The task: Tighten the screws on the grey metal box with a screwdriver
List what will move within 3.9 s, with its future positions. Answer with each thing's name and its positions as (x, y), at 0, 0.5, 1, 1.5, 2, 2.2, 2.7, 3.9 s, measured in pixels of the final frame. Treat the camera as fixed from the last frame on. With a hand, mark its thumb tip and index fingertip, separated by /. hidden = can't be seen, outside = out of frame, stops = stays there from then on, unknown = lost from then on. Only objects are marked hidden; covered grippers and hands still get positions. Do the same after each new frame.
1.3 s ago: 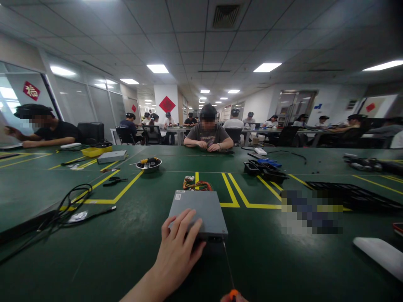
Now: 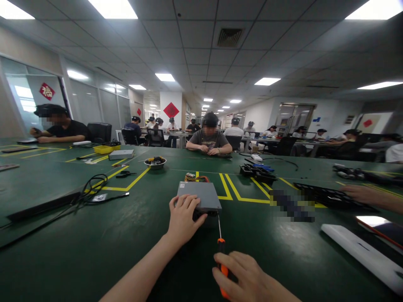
orange and black screwdriver: (222, 252) (225, 255) (227, 251) (219, 252) (231, 291) (241, 292) (246, 290) outside
left hand: (202, 213)/(201, 202) (198, 211)/(198, 200) (198, 212)/(198, 200) (198, 212)/(198, 201) (202, 230)/(203, 217) stops
right hand: (224, 277)/(213, 274) (221, 259)/(218, 254) (225, 253)/(223, 256) (220, 255)/(213, 246) (223, 279)/(224, 285) (231, 274)/(235, 285) (242, 293)/(240, 277) outside/(229, 294)

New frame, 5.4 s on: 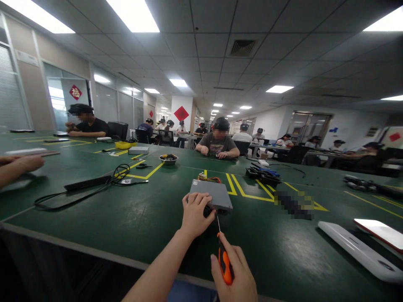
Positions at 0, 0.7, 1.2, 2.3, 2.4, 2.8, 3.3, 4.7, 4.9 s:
orange and black screwdriver: (222, 248) (220, 250) (221, 249) (235, 255) stops
right hand: (217, 252)/(221, 234) (221, 245)/(215, 241) (222, 242)/(216, 240) (237, 248)/(225, 244) (236, 246)/(224, 243) (236, 248)/(224, 244) (235, 247)/(224, 244) (234, 247)/(229, 246) (235, 245)/(229, 244)

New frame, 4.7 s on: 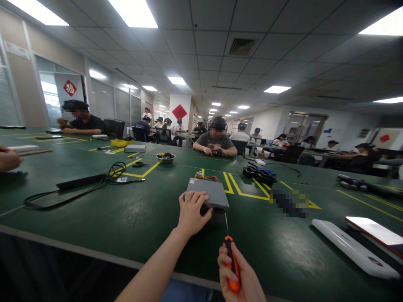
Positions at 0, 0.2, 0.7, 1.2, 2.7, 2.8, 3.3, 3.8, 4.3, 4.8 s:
orange and black screwdriver: (230, 250) (230, 250) (230, 250) (223, 252) (216, 247) (216, 247) (215, 246) (213, 246) (225, 250) (230, 250)
right hand: (229, 245)/(225, 244) (230, 243)/(225, 242) (230, 243)/(225, 243) (223, 239)/(216, 243) (216, 240)/(212, 241) (216, 240)/(212, 240) (216, 239)/(209, 237) (216, 239)/(209, 236) (226, 242)/(219, 239) (230, 243)/(224, 241)

